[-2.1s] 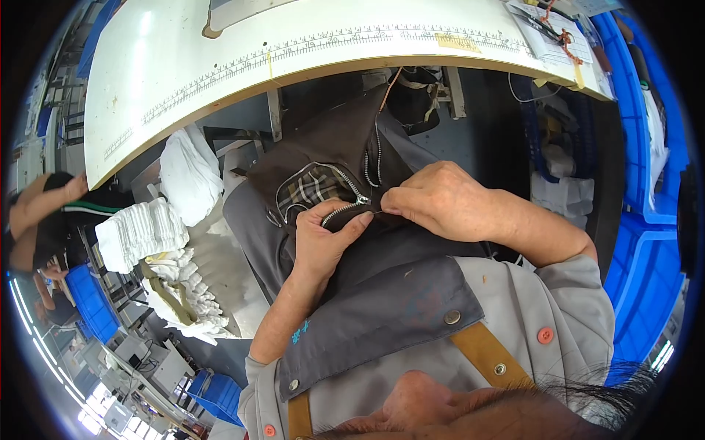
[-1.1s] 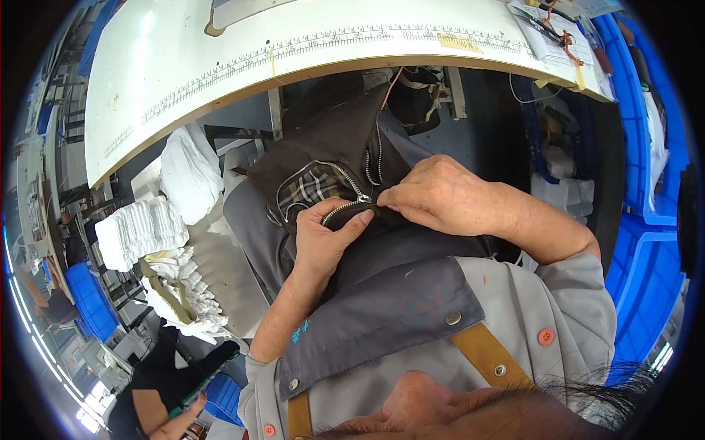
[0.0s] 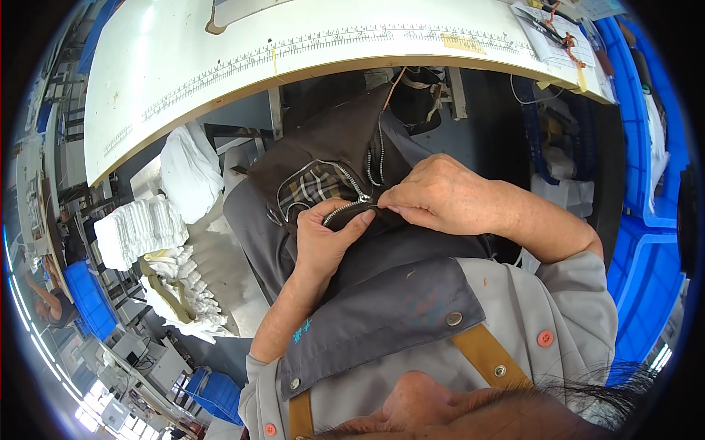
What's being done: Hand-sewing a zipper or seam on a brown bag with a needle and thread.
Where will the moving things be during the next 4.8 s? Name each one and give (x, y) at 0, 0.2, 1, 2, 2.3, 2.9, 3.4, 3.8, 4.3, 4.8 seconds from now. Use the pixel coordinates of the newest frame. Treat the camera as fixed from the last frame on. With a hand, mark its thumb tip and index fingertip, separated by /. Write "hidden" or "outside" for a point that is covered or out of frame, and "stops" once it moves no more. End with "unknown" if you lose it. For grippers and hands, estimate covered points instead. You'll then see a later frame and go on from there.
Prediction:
brown zippered bag with plaid lining: (337, 171) (337, 171) (335, 169) (333, 170) (334, 170) (334, 171) (331, 167) (307, 160) (337, 167) (340, 164)
sewing needle with thread: (376, 206) (376, 205) (377, 205) (373, 205) (375, 205) (370, 207) (385, 178) (406, 138) (451, 51) (387, 164)
right hand: (402, 209)/(393, 203) (403, 210)/(396, 204) (396, 206)/(389, 204) (386, 206)/(383, 205) (387, 206)/(382, 206) (377, 206)/(385, 195) (380, 218)/(373, 208) (325, 225)/(321, 217) (458, 15)/(440, 48) (393, 171)/(382, 161)

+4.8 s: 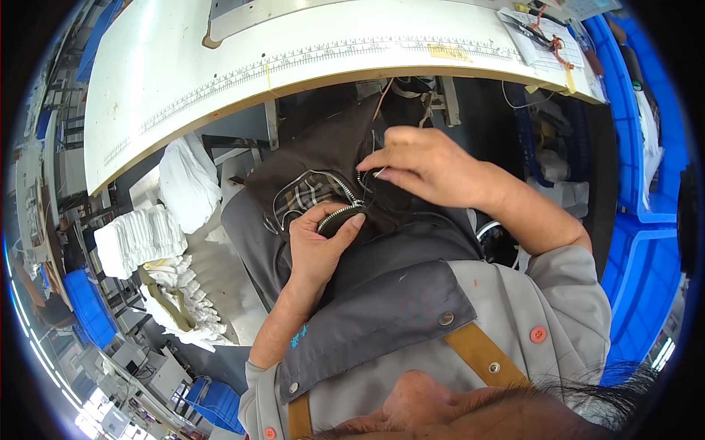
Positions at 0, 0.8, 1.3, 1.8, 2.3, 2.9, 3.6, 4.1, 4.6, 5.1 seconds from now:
sewing needle with thread: (378, 173) (502, 142) (604, 109) (511, 148) (400, 197) (388, 184) (371, 213) (367, 203) stops
right hand: (384, 180)/(373, 170) (514, 160)/(493, 125) (640, 131)/(625, 77) (477, 119)/(467, 102) (418, 200)/(407, 185) (389, 190)/(373, 185) (397, 208)/(386, 201) stops

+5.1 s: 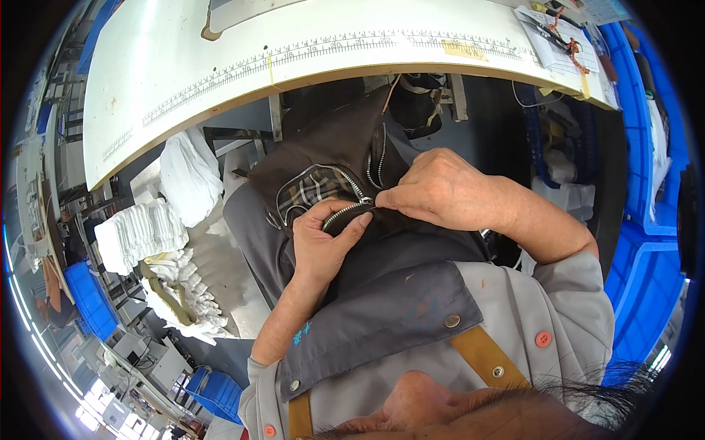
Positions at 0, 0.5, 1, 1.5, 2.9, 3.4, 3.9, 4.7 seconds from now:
left hand: (367, 217)/(360, 210) (366, 217)/(360, 210) (365, 215)/(360, 208) (357, 213)/(356, 211) (357, 212)/(356, 210) (352, 212)/(353, 206) (361, 214)/(364, 211) (361, 212)/(357, 205)
right hand: (403, 210)/(389, 202) (393, 211)/(387, 202) (383, 213)/(384, 205) (384, 212)/(386, 207) (376, 212)/(384, 209) (374, 204)/(387, 201) (371, 205)/(376, 192) (359, 208)/(351, 197)

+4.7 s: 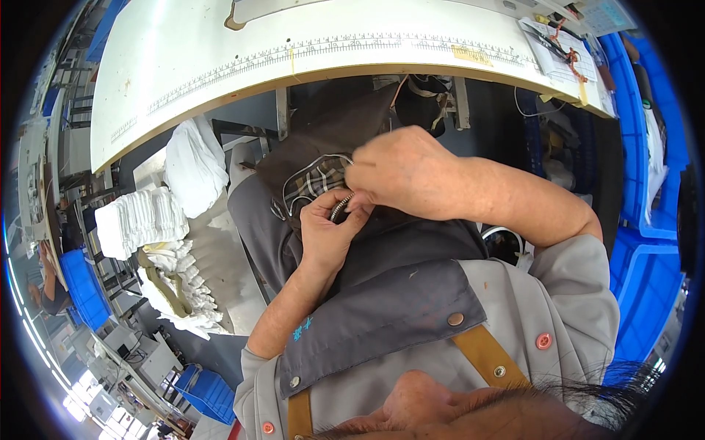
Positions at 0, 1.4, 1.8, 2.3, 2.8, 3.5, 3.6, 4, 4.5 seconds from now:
brown zippered bag with plaid lining: (334, 165) (346, 161) (349, 161) (345, 163) (344, 162) (344, 161) (344, 161) stops
sewing needle with thread: hidden (532, 7) (537, 11) (381, 195) (381, 194) (382, 196) (382, 195) (382, 195) (375, 196)

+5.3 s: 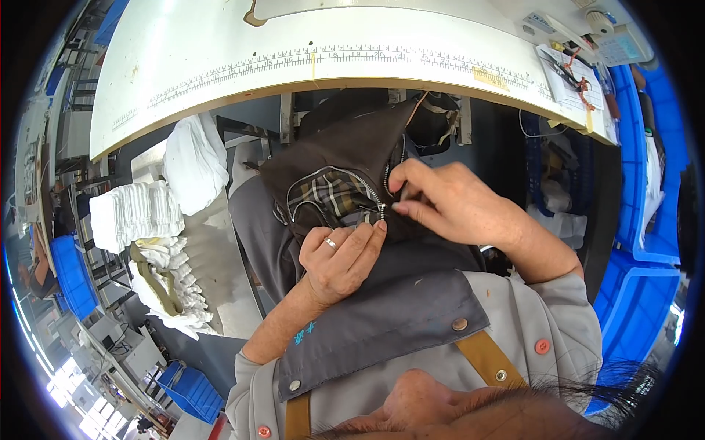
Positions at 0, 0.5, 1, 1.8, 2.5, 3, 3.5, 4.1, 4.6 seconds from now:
left hand: (375, 232)/(379, 226) (375, 231)/(379, 228) (382, 236)/(377, 229) (388, 244)/(381, 232) (384, 242)/(378, 233) stops
right hand: (404, 207)/(403, 185) (403, 218)/(405, 207) (397, 221)/(398, 211) (399, 218)/(399, 211) (413, 222)/(395, 210) (415, 223)/(394, 213) (407, 219)/(402, 216) (401, 221)/(395, 216) (393, 218)/(401, 211)

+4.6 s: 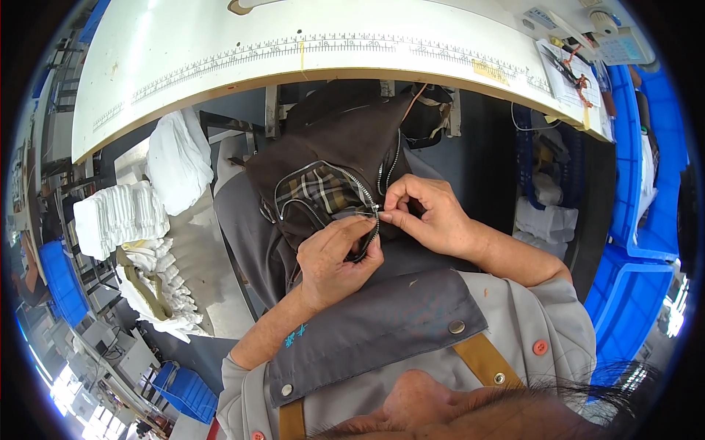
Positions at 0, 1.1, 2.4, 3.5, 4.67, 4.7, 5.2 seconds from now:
brown zippered bag with plaid lining: (336, 174) (333, 178) (343, 170) (345, 239) (324, 210) (296, 214) (305, 235)
sewing needle with thread: (376, 214) (332, 140) hidden hidden hidden hidden hidden
left hand: (376, 238)/(372, 225) (364, 221)/(359, 208) (339, 199)/(342, 203) (333, 274)/(314, 255) (250, 192)/(260, 179) (232, 184)/(246, 171) (302, 284)/(296, 281)
right hand: (387, 216)/(395, 209) (343, 139)/(344, 158) (460, 93)/(487, 62) (233, 64)/(281, 39) outside unknown

